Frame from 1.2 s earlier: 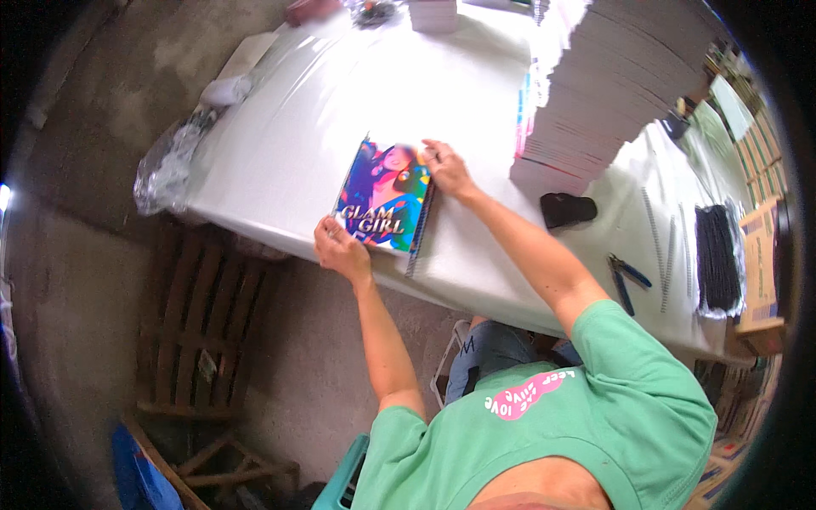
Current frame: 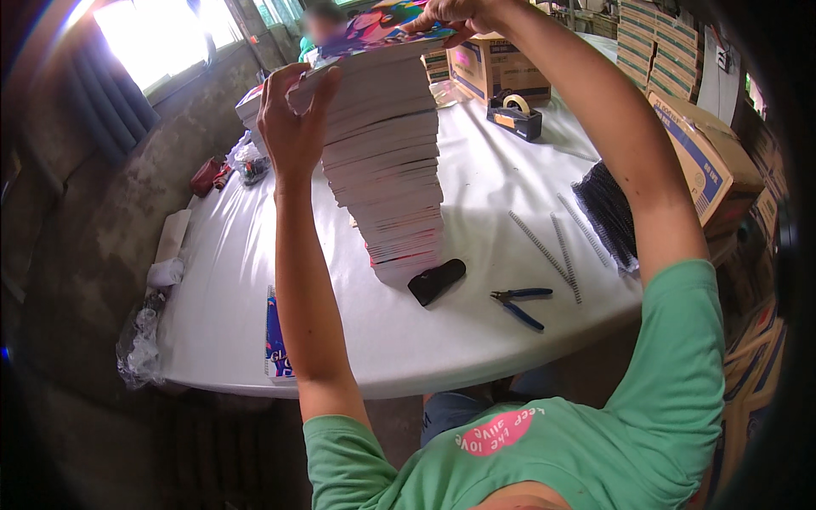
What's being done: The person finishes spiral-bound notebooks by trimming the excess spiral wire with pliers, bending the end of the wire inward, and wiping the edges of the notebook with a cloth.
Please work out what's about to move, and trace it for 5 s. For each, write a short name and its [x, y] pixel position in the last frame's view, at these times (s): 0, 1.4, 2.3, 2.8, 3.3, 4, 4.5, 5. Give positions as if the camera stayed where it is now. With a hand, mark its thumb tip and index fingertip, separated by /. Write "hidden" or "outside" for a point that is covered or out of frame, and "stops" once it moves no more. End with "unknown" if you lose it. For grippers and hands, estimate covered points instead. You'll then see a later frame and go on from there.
Glam Girl notebook with punched edge: [376, 38] [418, 302] [428, 337] [429, 336] [426, 335] [424, 334] [420, 338] [427, 340]
black spiral wire coil: [566, 259] [566, 259] [566, 259] [499, 271] [506, 292] [496, 303] [501, 309] [507, 315]
left hand: [334, 75]/[304, 67] [367, 335]/[349, 320] [470, 324]/[464, 310] [493, 310]/[460, 306] [490, 307]/[469, 299] [480, 306]/[463, 311] [486, 309]/[461, 312] [477, 329]/[450, 328]
right hand: [405, 14]/[414, 20] [497, 303]/[498, 269] [512, 253]/[508, 225] [497, 270]/[478, 261] [502, 296]/[487, 293] [492, 312]/[487, 297] [491, 317]/[485, 300] [503, 322]/[493, 312]

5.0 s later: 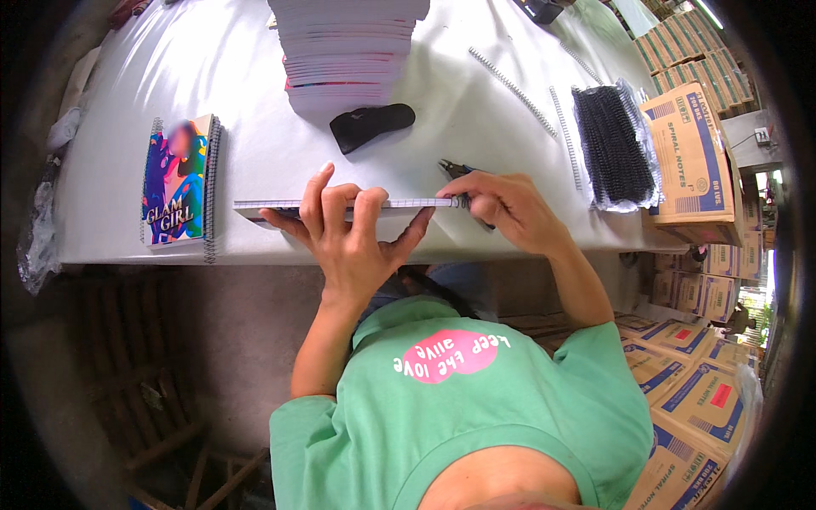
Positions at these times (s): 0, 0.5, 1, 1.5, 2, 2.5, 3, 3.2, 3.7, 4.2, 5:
Glam Girl notebook with punched edge: [347, 209] [354, 219] [355, 213] [351, 217] [351, 211] [353, 213] [349, 210] [363, 210] [377, 214] [387, 219] [370, 168]
black spiral wire coil: [464, 201] [500, 230] [499, 243] [453, 234] [426, 224] [461, 228] [452, 212] [428, 211] [405, 214] [408, 217] [377, 150]
black cloth pad: [371, 126] [371, 126] [377, 124] [512, 252] [486, 250] [406, 180] [409, 148] [377, 150] [403, 164] [319, 195] [472, 111]
left hand: [420, 209]/[383, 199] [407, 237]/[379, 220] [422, 231]/[385, 217] [424, 225]/[380, 223] [429, 223]/[378, 216] [425, 233]/[351, 173] [382, 215]/[317, 190] [378, 217]/[313, 190] [361, 213]/[276, 171] [354, 206]/[276, 169] [327, 179]/[316, 164]
right hand: [462, 214]/[451, 194] [418, 149]/[392, 130] [403, 134]/[393, 114] [480, 219]/[469, 204] [481, 220]/[470, 207] [436, 196]/[419, 187] [413, 175]/[389, 155] [403, 172]/[376, 156] [377, 173]/[354, 154] [354, 174]/[322, 161] [468, 210]/[481, 174]

